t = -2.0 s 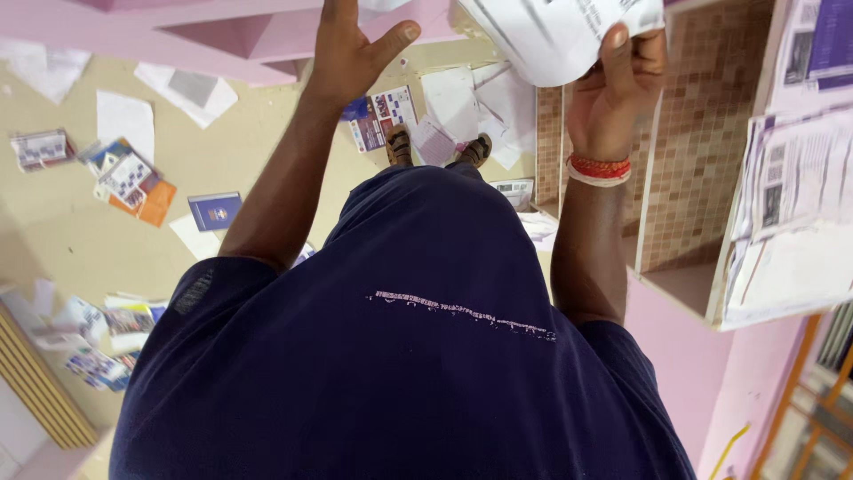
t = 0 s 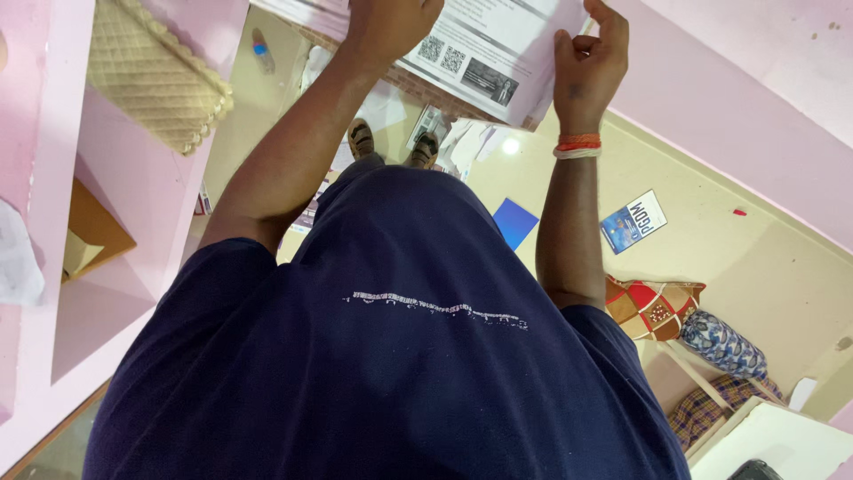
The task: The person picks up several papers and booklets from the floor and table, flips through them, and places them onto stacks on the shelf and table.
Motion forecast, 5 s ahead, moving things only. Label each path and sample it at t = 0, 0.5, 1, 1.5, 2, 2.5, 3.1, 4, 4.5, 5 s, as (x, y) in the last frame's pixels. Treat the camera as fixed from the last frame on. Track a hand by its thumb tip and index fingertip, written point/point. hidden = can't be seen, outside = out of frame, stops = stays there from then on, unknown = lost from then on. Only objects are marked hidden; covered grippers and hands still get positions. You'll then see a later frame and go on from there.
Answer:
printed sheet with QR codes: (486, 47) (491, 33) (507, 0) stops
creased white sheet with faint print: (13, 260) (13, 260) hidden hidden hidden hidden (69, 250) (306, 31) outside outside
right hand: (560, 37)/(586, 7) (555, 34)/(556, 10) (546, 46)/(537, 26) (349, 118)/(334, 109) (156, 233)/(137, 231) (108, 283)/(84, 274) (151, 211)/(149, 189) outside outside outside

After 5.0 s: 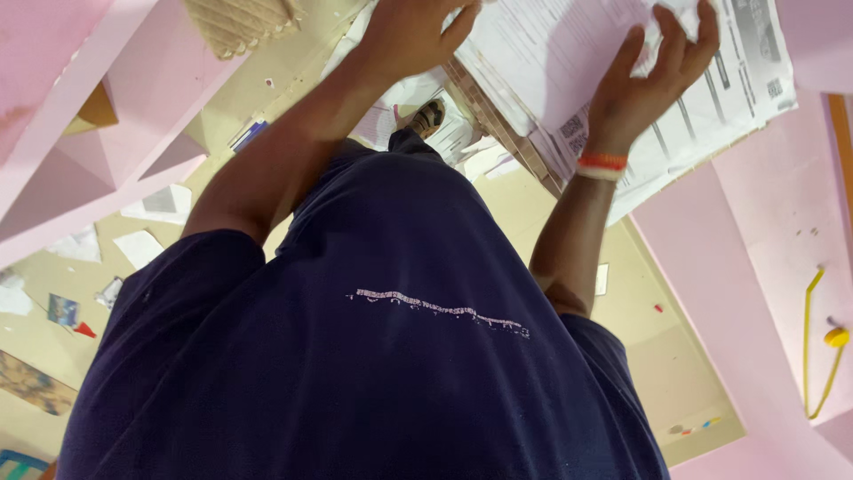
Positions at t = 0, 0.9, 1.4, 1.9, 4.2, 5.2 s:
maroon and white photo brochure: hidden hidden hidden (71, 138) outside outside
right hand: (642, 27)/(653, 9) (126, 112)/(108, 89) unknown

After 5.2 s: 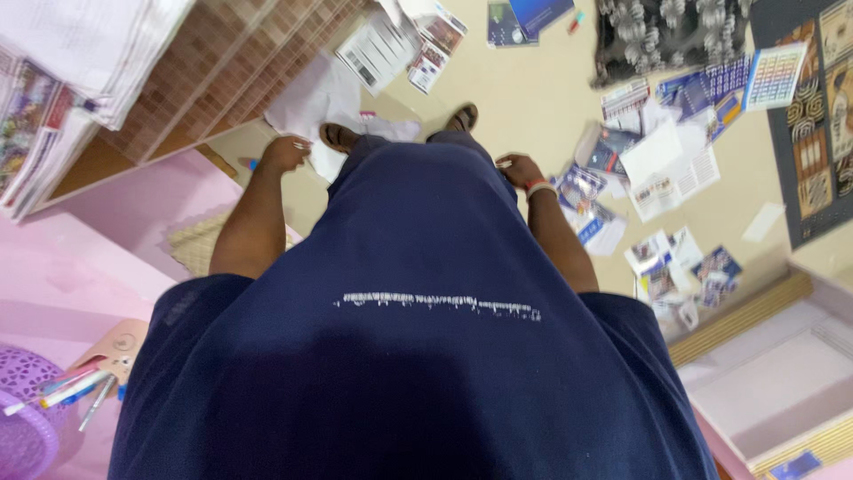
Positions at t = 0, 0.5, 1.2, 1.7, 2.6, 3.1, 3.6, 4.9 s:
left hand: (320, 151)/(320, 144) (416, 64)/(417, 55) outside outside outside unknown
right hand: (494, 162)/(494, 153) (590, 138)/(589, 132) (647, 50)/(645, 48) outside outside unknown

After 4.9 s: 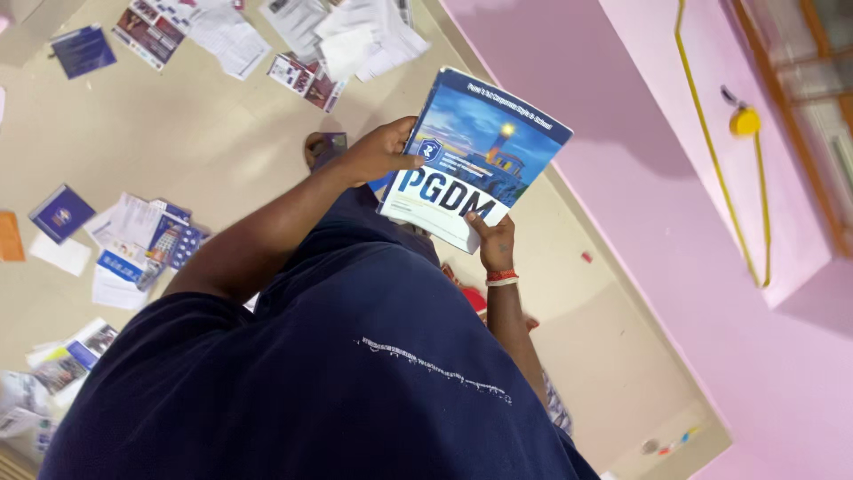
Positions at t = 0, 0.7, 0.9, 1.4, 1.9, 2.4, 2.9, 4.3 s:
blue and white PGDM booklet: (476, 160) outside outside outside outside outside outside outside
left hand: (422, 162)/(432, 134) (53, 64)/(46, 17) outside outside outside outside outside outside
right hand: (468, 214)/(473, 201) (129, 35)/(141, 8) (50, 4)/outside outside outside outside outside (65, 13)/(91, 26)

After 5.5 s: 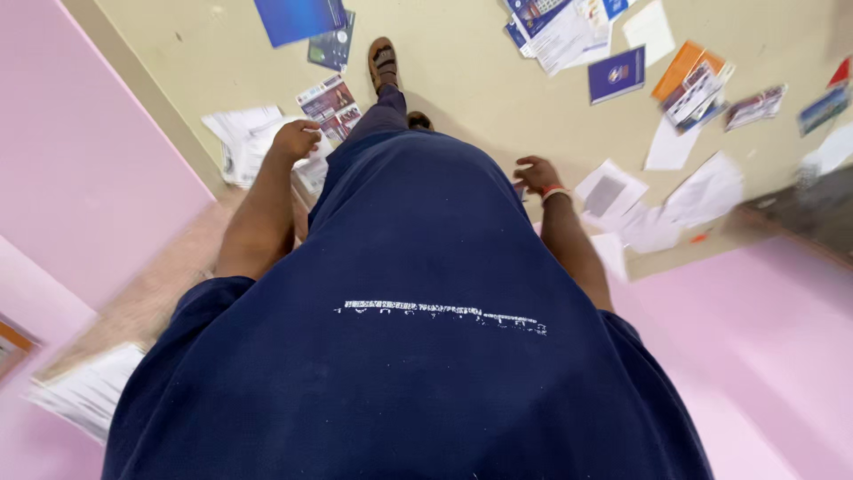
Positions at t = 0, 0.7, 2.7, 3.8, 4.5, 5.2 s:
Discrete Mathematics textbook: hidden hidden outside outside (529, 176) (492, 352)
left hand: (323, 136)/(323, 129) (383, 3)/outside outside outside (554, 178)/(530, 166) (523, 319)/(505, 300)
right hand: (514, 169)/(513, 159) (520, 160)/(524, 152) outside outside (532, 109)/(503, 110) (523, 310)/(483, 291)

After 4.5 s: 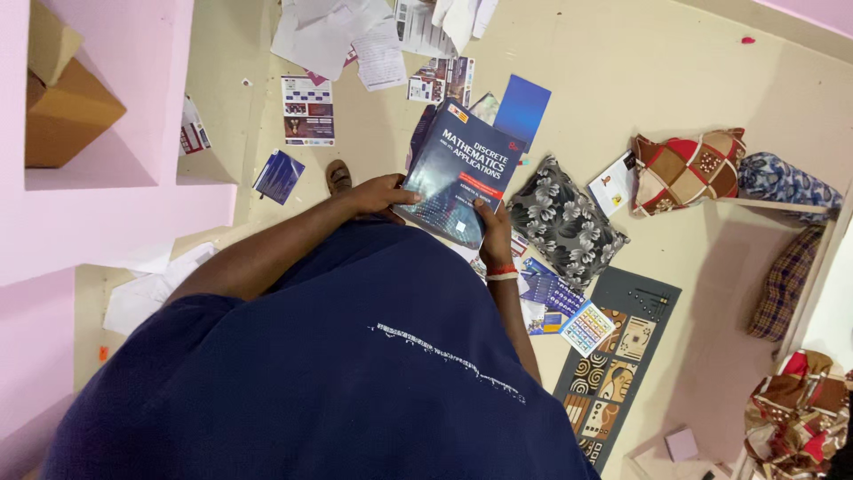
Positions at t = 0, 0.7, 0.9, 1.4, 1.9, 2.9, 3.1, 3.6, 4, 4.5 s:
Discrete Mathematics textbook: (460, 173) (292, 45) (297, 10) outside outside outside hidden hidden hidden outside
left hand: (420, 197)/(418, 189) (271, 103)/(282, 101) (278, 78)/(287, 75) outside outside outside outside outside outside outside
right hand: (481, 201)/(481, 185) (321, 106)/(341, 83) (327, 78)/(343, 54) outside outside outside outside outside (440, 72)/(446, 77) (426, 144)/(432, 148)

